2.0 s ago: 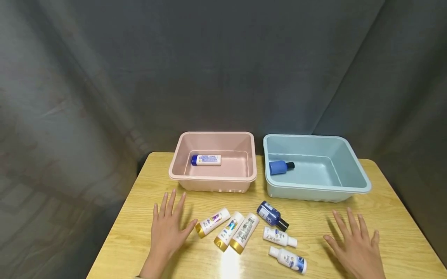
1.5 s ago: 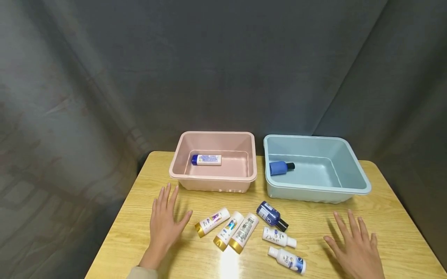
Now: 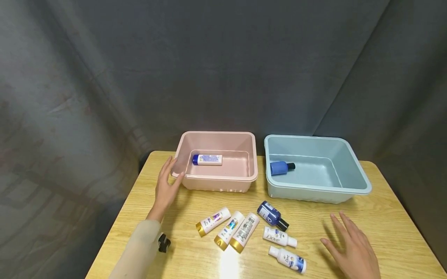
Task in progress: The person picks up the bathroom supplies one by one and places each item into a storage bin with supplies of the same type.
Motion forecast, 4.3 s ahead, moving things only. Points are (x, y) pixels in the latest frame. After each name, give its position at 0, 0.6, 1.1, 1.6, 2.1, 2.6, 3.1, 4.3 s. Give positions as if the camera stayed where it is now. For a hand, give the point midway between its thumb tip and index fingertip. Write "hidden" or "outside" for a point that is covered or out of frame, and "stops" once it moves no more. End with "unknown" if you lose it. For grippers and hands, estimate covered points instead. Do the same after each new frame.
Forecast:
right hand: (332, 228) (329, 227) (319, 228) (298, 229) (281, 232) (261, 232) (238, 226) (214, 215)

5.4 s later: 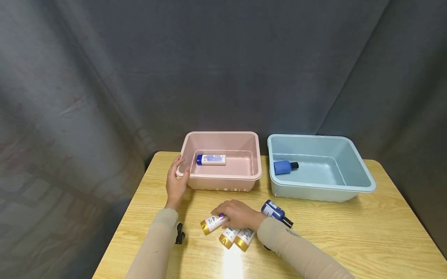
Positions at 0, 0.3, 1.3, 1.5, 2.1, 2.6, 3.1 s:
white bottle with gold cap and purple label: (218, 221) (217, 221) (215, 213) (217, 212) (222, 206) (224, 196) (224, 183)
right hand: (219, 221) (219, 222) (217, 215) (219, 212) (225, 208) (227, 197) (228, 185)

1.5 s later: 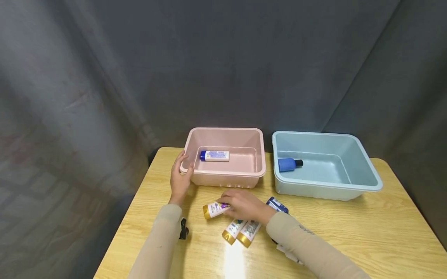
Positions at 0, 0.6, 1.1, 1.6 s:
white bottle with gold cap and purple label: (220, 208) (225, 203) (227, 193) (228, 180)
right hand: (222, 209) (228, 205) (231, 194) (232, 182)

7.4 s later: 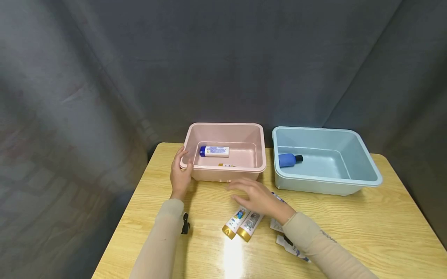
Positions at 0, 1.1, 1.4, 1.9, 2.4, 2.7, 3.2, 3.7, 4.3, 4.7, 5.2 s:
white bottle with gold cap and turquoise label: (237, 220) (237, 220) (236, 220) (236, 220) (235, 220) (235, 219) (234, 218) (235, 217) (231, 216) (229, 215) (229, 212)
right hand: (231, 195) (235, 214) (236, 217) (237, 219) (237, 220) (237, 222) (235, 220) (235, 220) (230, 217) (228, 216) (228, 213)

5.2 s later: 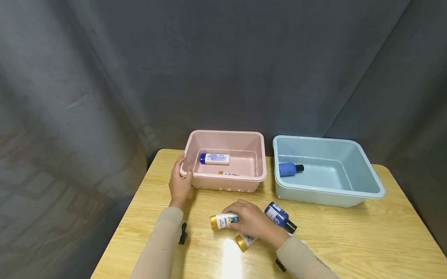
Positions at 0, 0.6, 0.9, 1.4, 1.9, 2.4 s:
white bottle with gold cap and turquoise label: (228, 220) (228, 211) (226, 203) (222, 189) (222, 174) (221, 168)
right hand: (227, 222) (227, 212) (225, 205) (222, 192) (222, 175) (222, 168)

